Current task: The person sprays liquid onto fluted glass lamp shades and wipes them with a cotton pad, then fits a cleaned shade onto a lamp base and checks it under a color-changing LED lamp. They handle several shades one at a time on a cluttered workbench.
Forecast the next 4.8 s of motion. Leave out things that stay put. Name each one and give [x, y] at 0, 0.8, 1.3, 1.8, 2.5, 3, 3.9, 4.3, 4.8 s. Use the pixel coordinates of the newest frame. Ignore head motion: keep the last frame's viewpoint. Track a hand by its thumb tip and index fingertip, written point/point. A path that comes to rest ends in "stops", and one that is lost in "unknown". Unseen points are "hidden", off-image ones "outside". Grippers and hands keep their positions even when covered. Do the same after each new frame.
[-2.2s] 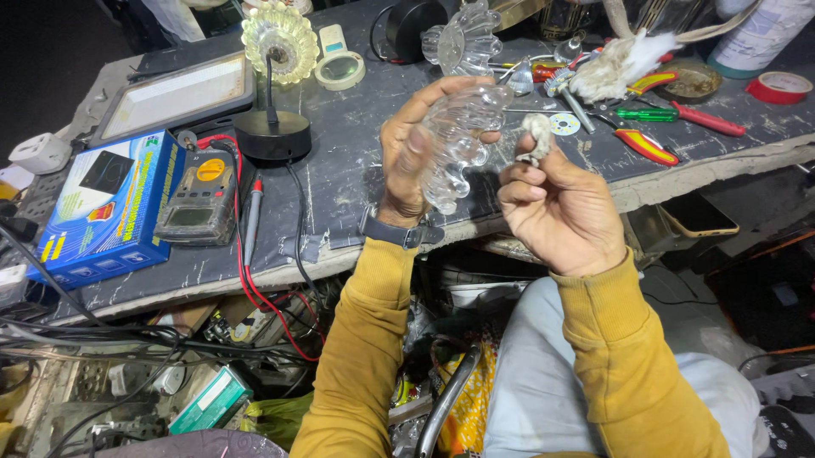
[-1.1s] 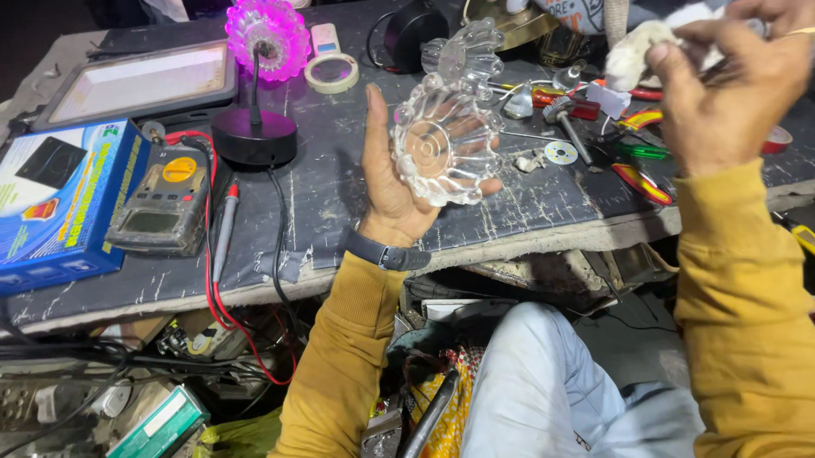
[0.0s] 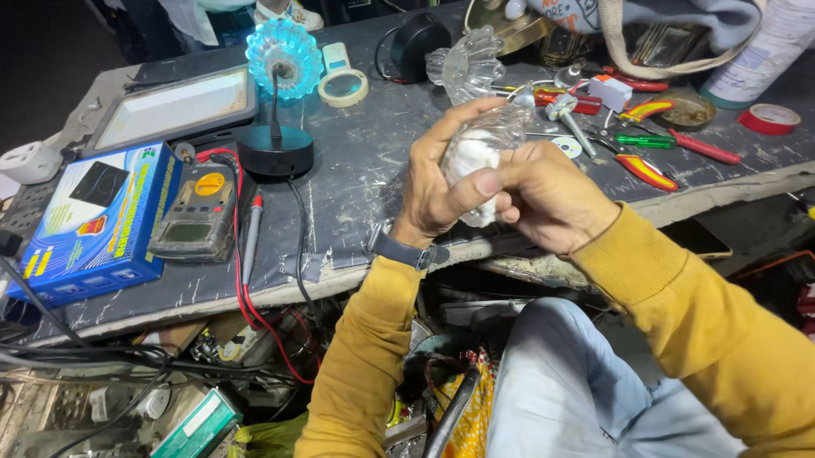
clear fluted glass shade: [484, 150] [475, 169] [459, 171] [484, 163] [481, 151] [493, 174] [466, 163] [513, 202] [480, 146]
large white cotton wad: [474, 168] [502, 147] [472, 116] [511, 199] [502, 182] [566, 150] [463, 135] [537, 153] [543, 141]
left hand: [491, 181]/[495, 106] [430, 145]/[487, 116] [428, 154]/[466, 109] [493, 208]/[497, 112] [462, 148]/[454, 91] [416, 128]/[459, 146] [433, 134]/[454, 141] [474, 152]/[494, 175] [444, 124]/[459, 146]
right hand: [487, 168]/[482, 177] [507, 207]/[493, 188] [485, 170]/[478, 158] [524, 195]/[499, 188] [529, 177]/[520, 166] [618, 130]/[575, 128] [480, 116]/[471, 124] [564, 68]/[535, 149] [468, 214]/[523, 132]

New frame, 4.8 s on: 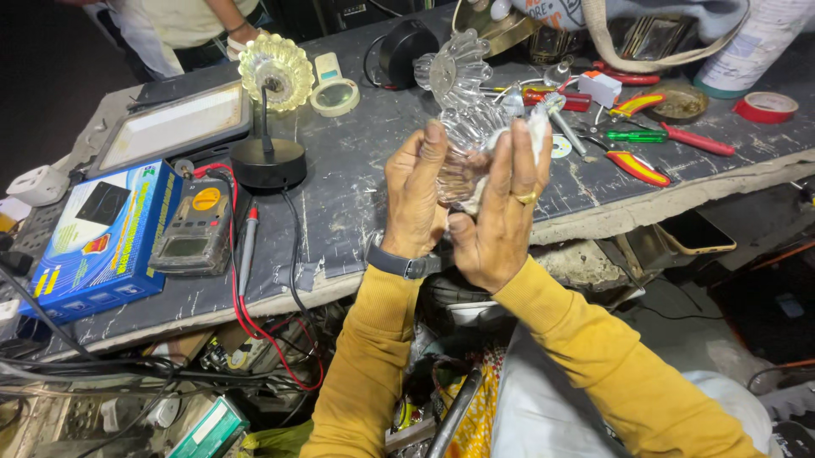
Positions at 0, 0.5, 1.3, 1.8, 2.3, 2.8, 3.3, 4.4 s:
clear fluted glass shade: [466, 150] [444, 169] [470, 110] [488, 138] [487, 123] [336, 160] [358, 155] [363, 139]
lamp with black round base and fluted glass shade: [432, 64] [432, 64] [432, 64] [432, 64] [432, 64] [432, 64] [432, 64] [438, 102]
large white cotton wad: [525, 142] [486, 113] [470, 151] [486, 91] [437, 166] [526, 171] [521, 181] [622, 146]
left hand: [430, 130]/[447, 150] [416, 138]/[454, 136] [423, 143]/[448, 127] [412, 149]/[454, 146] [381, 155]/[416, 150] [262, 132]/[293, 143] [308, 134]/[300, 145] [417, 117]/[420, 91]
right hand: [455, 218]/[507, 135] [425, 216]/[439, 119] [507, 132]/[464, 110] [552, 56]/[481, 69] [419, 224]/[418, 181] [544, 173]/[537, 164] [538, 186]/[532, 172] [671, 132]/[653, 114]

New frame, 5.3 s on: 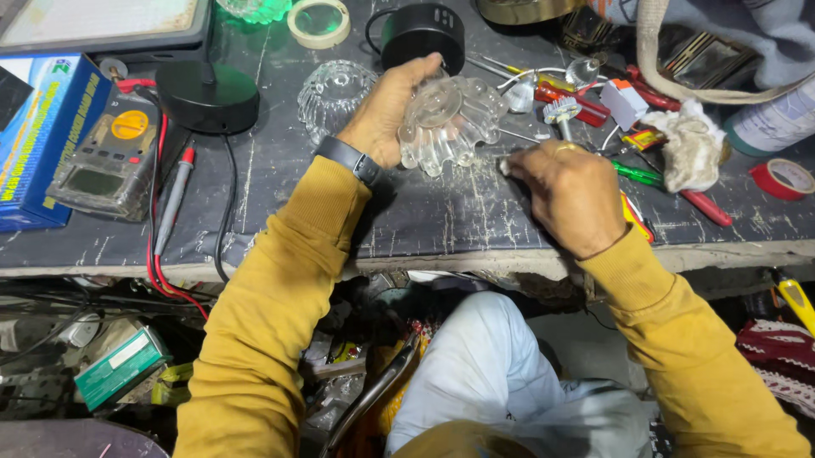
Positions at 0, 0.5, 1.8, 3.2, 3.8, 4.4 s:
small dirty cotton piece: [507, 165] hidden hidden hidden hidden [459, 147]
left hand: [437, 54]/[455, 77] [441, 64]/[447, 85] [451, 83]/[444, 95] [444, 74]/[434, 85] [443, 76]/[434, 86] [443, 71]/[438, 76]
right hand: [518, 173]/[512, 165] [475, 144]/[469, 125] [483, 152]/[478, 139] [488, 146]/[483, 130] [450, 156]/[453, 142] [468, 157]/[472, 141]

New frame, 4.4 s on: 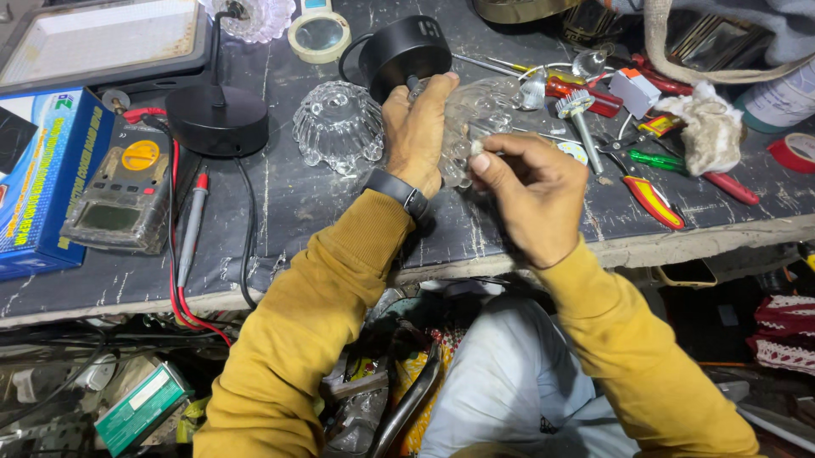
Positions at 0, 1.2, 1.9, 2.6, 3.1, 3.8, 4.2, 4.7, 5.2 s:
lamp with black round base and fluted glass shade: [439, 99] [465, 99] [458, 95] [453, 102] [449, 89] [432, 60] [449, 66] [450, 66] [440, 74]
small dirty cotton piece: [476, 149] [525, 105] [569, 87] [521, 85] hidden hidden hidden hidden hidden
left hand: [447, 76]/[440, 81] [481, 83]/[473, 86] [472, 77]/[465, 76] [466, 82]/[457, 89] [462, 73]/[456, 72] [440, 50]/[442, 36] [451, 59]/[456, 43] [446, 56]/[460, 47] [437, 59]/[454, 56]
right hand: [482, 158]/[485, 143] [536, 119]/[534, 101] [581, 88]/[577, 81] [516, 107]/[530, 88] [512, 119]/[513, 141] [508, 139]/[498, 163] [500, 147]/[513, 140] [487, 155]/[492, 144] [453, 166]/[454, 154]

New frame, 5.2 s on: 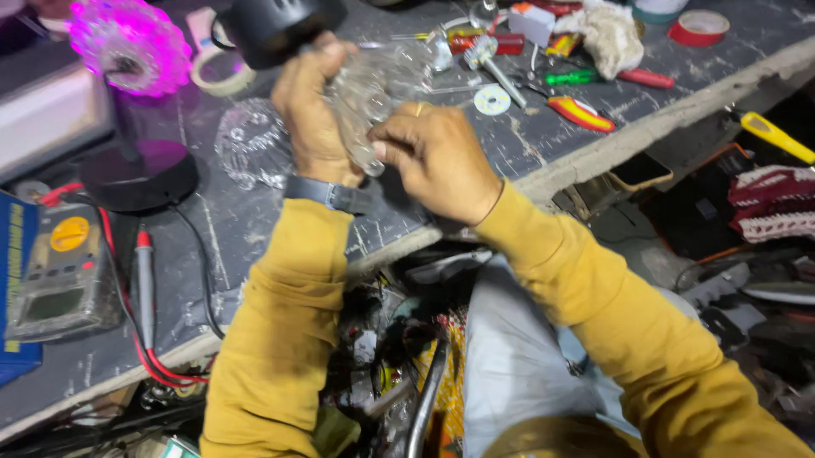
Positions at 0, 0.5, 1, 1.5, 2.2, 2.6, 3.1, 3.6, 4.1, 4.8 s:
large white cotton wad: [607, 34] [598, 19] [381, 67] [386, 136] [367, 74] [378, 122] [389, 72] [388, 91] [412, 71] [406, 166]
left hand: [324, 49]/[341, 43] [305, 33]/[330, 38] [325, 35]/[340, 53] [331, 43]/[342, 54] [336, 45]/[346, 56] [329, 44]/[342, 56] [331, 44]/[347, 53] [341, 44]/[348, 59] [328, 44]/[350, 51] [360, 50]/[361, 54]
right hand: [375, 146]/[373, 135] [589, 40]/[592, 16] [403, 124]/[384, 115] [391, 143]/[387, 132] [397, 119]/[367, 87] [395, 149]/[400, 141] [383, 106]/[399, 76] [398, 120]/[403, 107] [420, 113]/[412, 97] [402, 140]/[390, 126]

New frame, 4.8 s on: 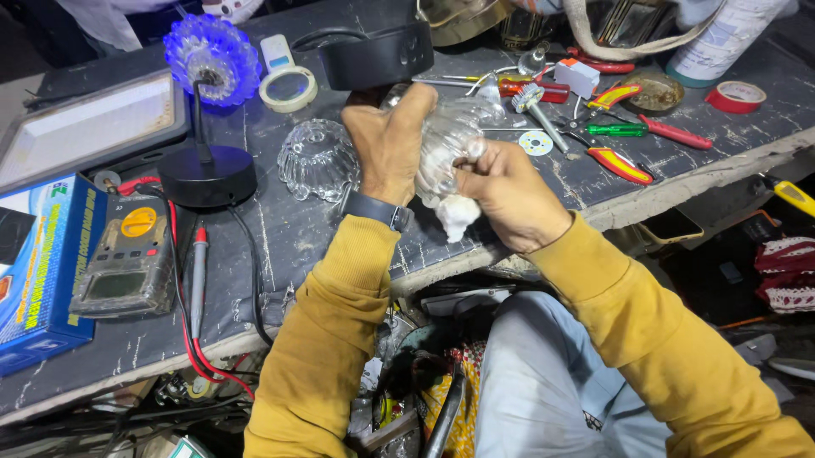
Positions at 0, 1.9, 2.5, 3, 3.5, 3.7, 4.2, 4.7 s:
lamp with black round base and fluted glass shade: [410, 104] [434, 125] [435, 117] [438, 120] [439, 121] [441, 127] [451, 116] [457, 128]
large white cotton wad: [450, 197] [583, 84] stops
small dirty cotton piece: hidden [520, 176] [520, 176] [520, 176] [520, 176] [510, 182] [447, 200] hidden
spray bottle with white and red trigger: [723, 41] [702, 268] [593, 276] [643, 149] [681, 50] stops
left hand: [425, 90]/[424, 94] [434, 119]/[446, 100] [388, 92]/[410, 83] [451, 130]/[449, 101] [449, 125]/[449, 100] [448, 122]/[445, 95] [477, 122]/[452, 89] [463, 116]/[454, 92]
right hand: [450, 173]/[440, 159] [778, 181]/[687, 115] [613, 210]/[555, 149] unknown

